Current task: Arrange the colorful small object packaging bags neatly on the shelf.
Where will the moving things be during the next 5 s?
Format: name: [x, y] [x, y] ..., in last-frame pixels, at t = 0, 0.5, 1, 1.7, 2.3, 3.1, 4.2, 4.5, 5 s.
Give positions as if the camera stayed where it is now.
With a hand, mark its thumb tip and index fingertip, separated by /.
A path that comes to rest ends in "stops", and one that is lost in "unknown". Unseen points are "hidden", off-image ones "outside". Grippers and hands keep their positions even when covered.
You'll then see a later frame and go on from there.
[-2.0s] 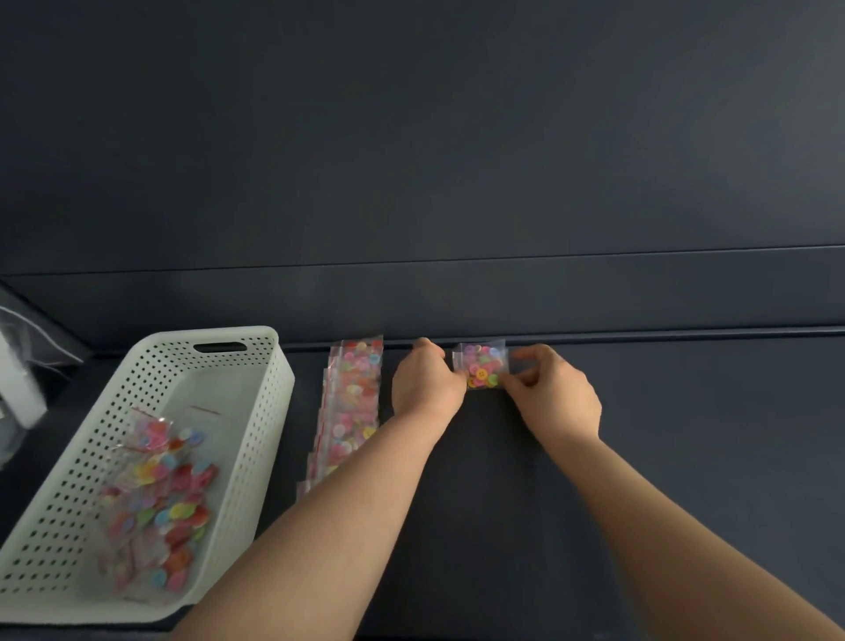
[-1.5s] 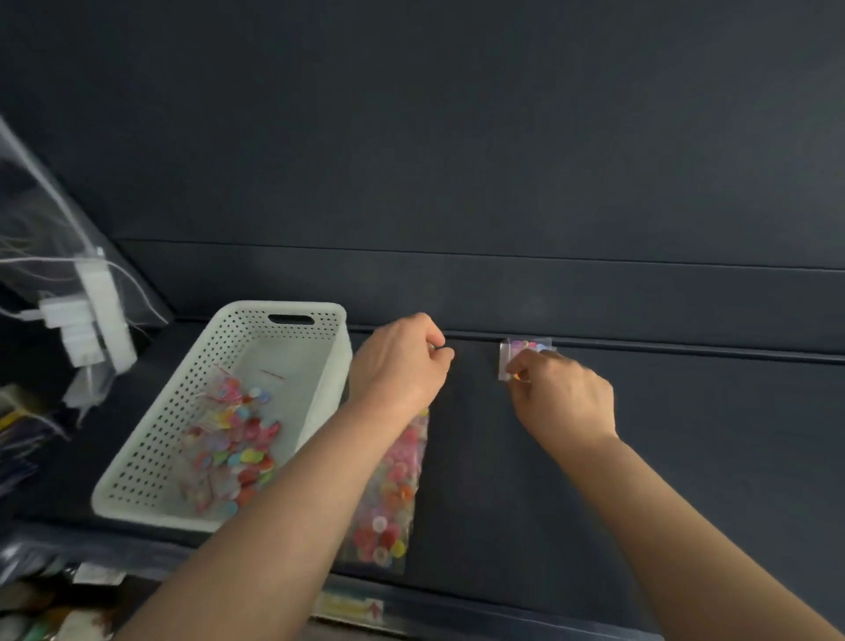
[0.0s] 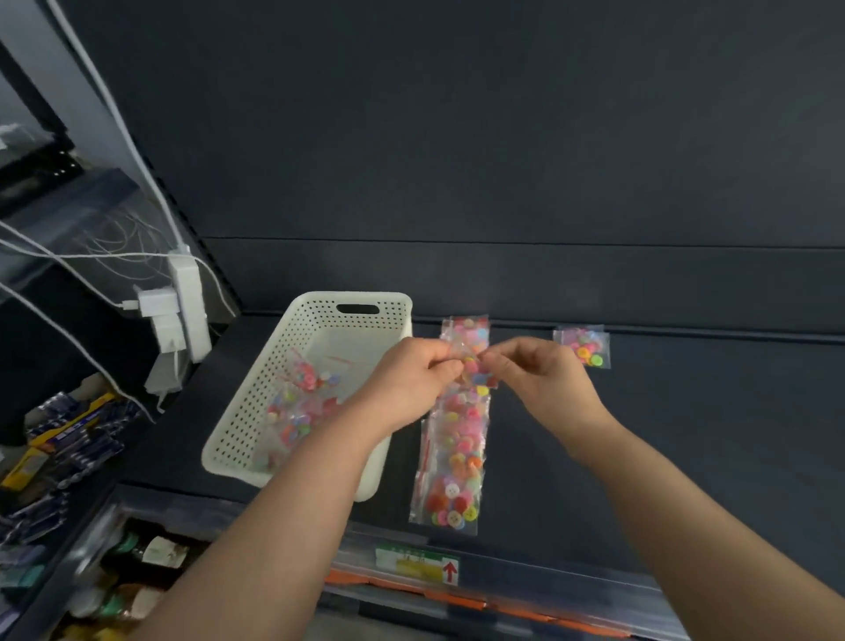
small bag of multicolored buttons: [473, 367] [585, 392] [585, 357] stops
small bag of pink and purple buttons: [306, 377] [306, 377] [306, 377] [306, 377] [303, 379] [332, 335] [563, 385] [584, 384] [581, 370]
left hand: [458, 364]/[468, 371] [567, 393]/[567, 397] [561, 354]/[560, 364] [543, 332]/[535, 342] [290, 388]/[299, 382] [324, 328]/[322, 320] [541, 371]/[548, 380] [559, 371]/[559, 382] [558, 354]/[534, 351]
right hand: [485, 354]/[480, 365] [612, 388]/[611, 392] [612, 354]/[622, 338] [615, 344]/[608, 332] [423, 365]/[419, 369] [375, 376]/[382, 359] [594, 391]/[590, 389] [610, 381]/[615, 376] [606, 357]/[625, 351]

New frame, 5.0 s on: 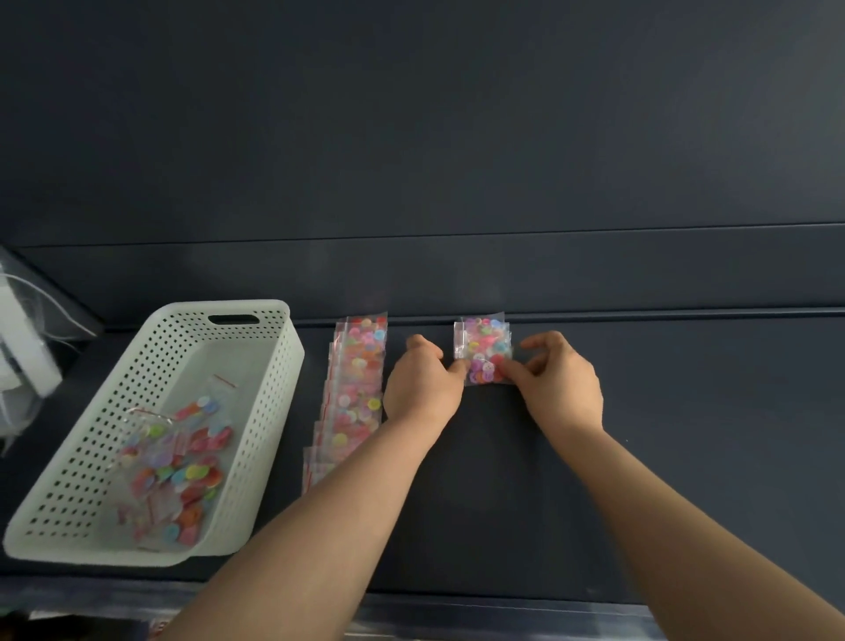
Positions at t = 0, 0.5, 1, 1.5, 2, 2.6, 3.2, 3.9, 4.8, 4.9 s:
small bag of red and pink buttons: [211, 439] [216, 436] [222, 434] [197, 368] [417, 411] [496, 421] [488, 383] stops
left hand: [459, 354]/[435, 351] [288, 374]/[291, 375] [234, 452]/[210, 424] [177, 361]/[180, 383] [408, 415]/[405, 406] [472, 410]/[475, 413] [464, 370]/[450, 365] [220, 405]/[222, 398] [243, 463]/[239, 408] [246, 458]/[240, 431]
right hand: [504, 355]/[524, 347] [392, 379]/[382, 380] [233, 418]/[245, 399] [250, 408]/[255, 384] [426, 412]/[420, 419] [522, 403]/[513, 411] [507, 375]/[521, 361] [328, 417]/[320, 408] [232, 442]/[250, 419] [232, 441]/[253, 418]

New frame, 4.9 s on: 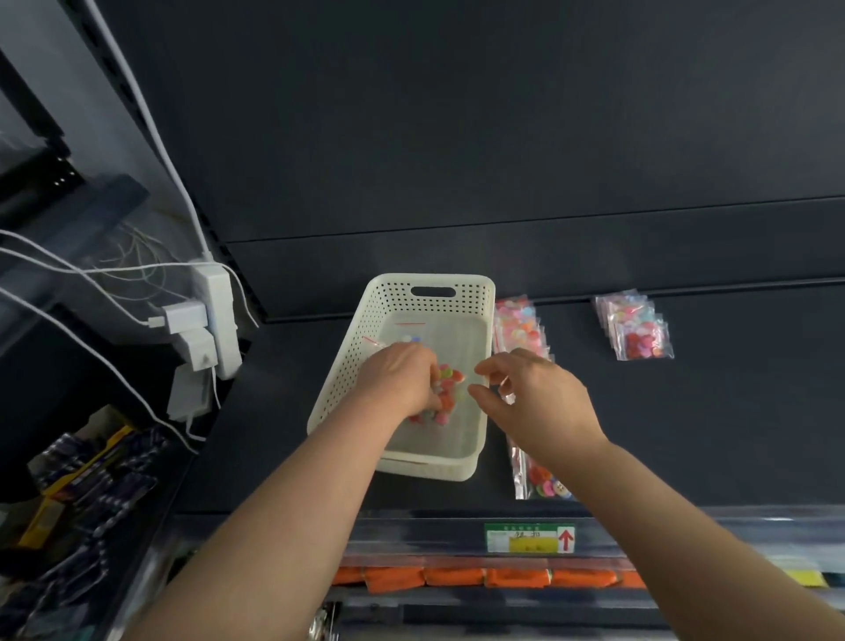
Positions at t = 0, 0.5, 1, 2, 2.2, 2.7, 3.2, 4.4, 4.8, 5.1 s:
small bag of red and white buttons: [428, 408] [546, 335] [656, 370] [663, 353] [663, 353] [663, 353] [663, 353] hidden hidden hidden
small bag of orange and blue buttons: hidden hidden hidden hidden hidden [435, 397] [482, 335] [678, 375] [667, 365] [675, 369]
left hand: [449, 410]/[436, 389] [520, 313]/[536, 318] [636, 352]/[641, 359] [600, 307]/[593, 303] [510, 323]/[510, 323] [448, 391]/[423, 382] [473, 337]/[464, 336] [642, 376]/[630, 364] [637, 362]/[605, 349] [624, 347]/[616, 342]
right hand: [473, 379]/[475, 364] [569, 331]/[562, 323] [683, 357]/[674, 365] [650, 333]/[634, 324] [583, 348]/[565, 341] [481, 362]/[480, 349] [502, 352]/[501, 328] [691, 373]/[689, 362] [678, 362]/[687, 343] [674, 348]/[662, 338]

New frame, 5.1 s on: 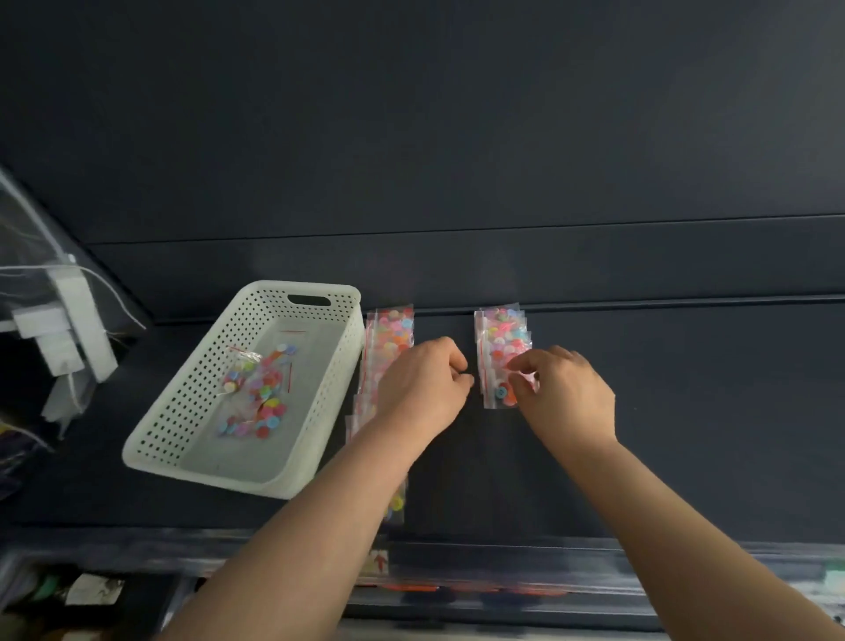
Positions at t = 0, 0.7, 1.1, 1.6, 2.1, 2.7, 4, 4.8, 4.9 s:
small bag of multicolored buttons: hidden hidden [252, 380] [390, 368] [493, 418] [524, 409] [515, 410] stops
small bag of yellow and red buttons: [269, 415] [269, 415] [269, 415] [269, 415] [269, 415] [269, 415] [273, 412] [332, 354] [376, 355]
left hand: [467, 369]/[462, 363] [244, 388]/[250, 369] [255, 385]/[244, 371] [401, 386]/[383, 327] [473, 401]/[473, 402] [495, 390]/[492, 399] [266, 419]/[269, 387] [344, 377]/[326, 365] [370, 363]/[360, 358]
right hand: [518, 371]/[512, 360] [301, 387]/[317, 367] [301, 389]/[318, 367] [412, 365]/[399, 371] [509, 387]/[504, 406] [546, 395]/[549, 381] [293, 398]/[308, 375] [351, 363]/[343, 372] [397, 359]/[388, 370]

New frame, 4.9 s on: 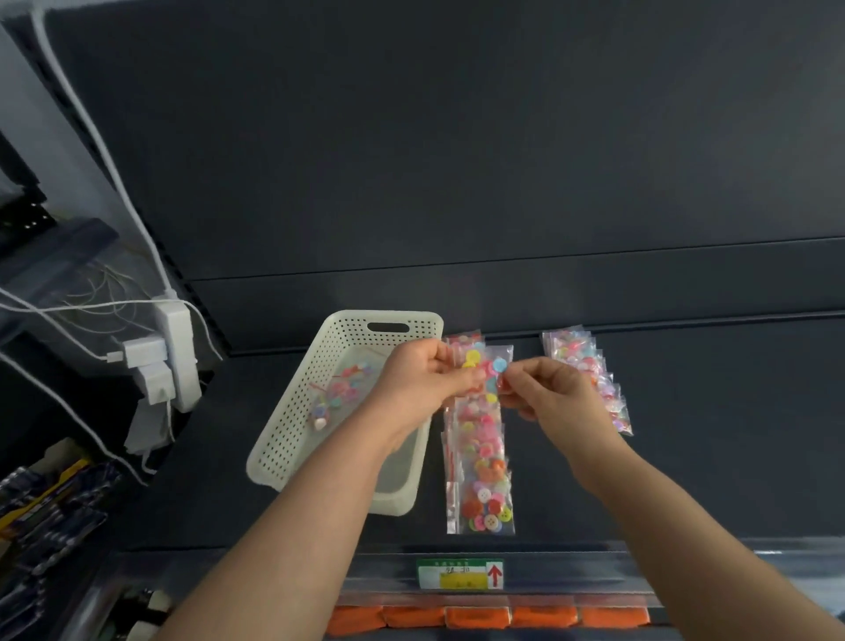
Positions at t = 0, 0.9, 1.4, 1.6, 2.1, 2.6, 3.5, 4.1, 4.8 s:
small bag of yellow and red buttons: [486, 367] [611, 431] stops
small bag of yellow and green buttons: [321, 411] [321, 411] [321, 411] [326, 407] [337, 395] [349, 384] [550, 379] [609, 403] [621, 400]
left hand: [481, 375]/[467, 372] [590, 419]/[569, 412] [510, 382]/[506, 373] [388, 385]/[388, 379] [339, 406]/[352, 387] [337, 384]/[347, 382] [544, 372]/[545, 377] [591, 388]/[590, 392] [606, 390]/[599, 395]
right hand: [508, 370]/[499, 381] [627, 421]/[639, 410] [568, 398]/[554, 398] [504, 405]/[493, 407] [416, 407]/[414, 391] [418, 405]/[416, 389] [599, 388]/[591, 372] [621, 381]/[615, 397] [635, 386]/[621, 390]

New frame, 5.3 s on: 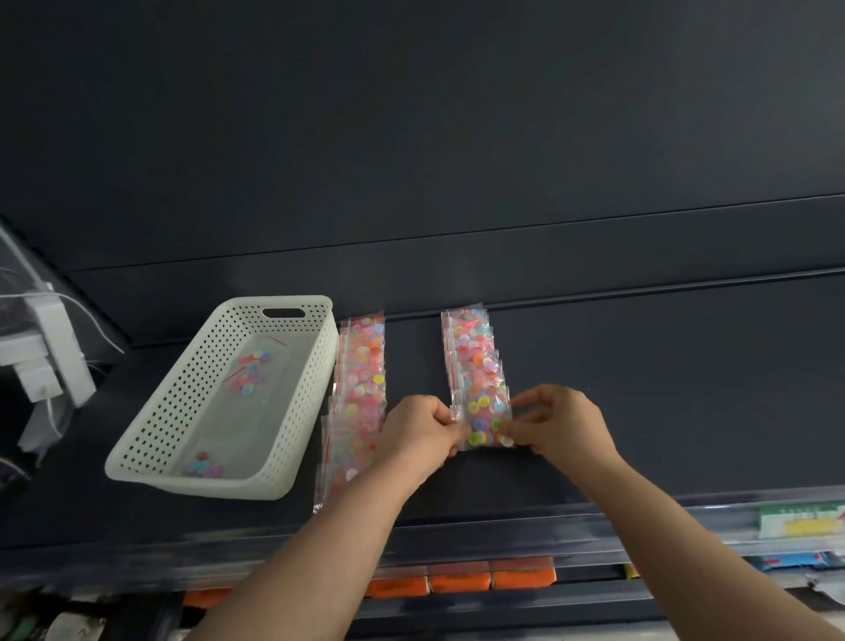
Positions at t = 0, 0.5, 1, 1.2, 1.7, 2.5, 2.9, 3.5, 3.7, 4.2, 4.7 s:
small bag of blue and pink buttons: [255, 359] [255, 359] [255, 359] [258, 353] [305, 367] [415, 399] [490, 449] [466, 439] stops
small bag of pastel buttons: [246, 381] [246, 381] [246, 381] [246, 381] [246, 381] [246, 381] [246, 381] [246, 381] [246, 381] [248, 370] [251, 357]
left hand: [467, 425]/[458, 430] [454, 388]/[431, 379] [225, 375]/[233, 391] [234, 364]/[243, 367] [243, 382]/[253, 382] [399, 375]/[401, 380] [465, 430]/[465, 434] [407, 376]/[399, 374] [296, 372]/[293, 372] [226, 391]/[233, 387] [261, 349]/[243, 357]
right hand: [498, 426]/[512, 410] [491, 388]/[492, 371] [319, 381]/[304, 373] [279, 380]/[286, 366] [274, 379]/[287, 363] [451, 374]/[440, 381] [495, 439]/[510, 414] [448, 392]/[443, 382] [362, 404]/[358, 399] [266, 408]/[285, 382] [280, 397]/[297, 364]

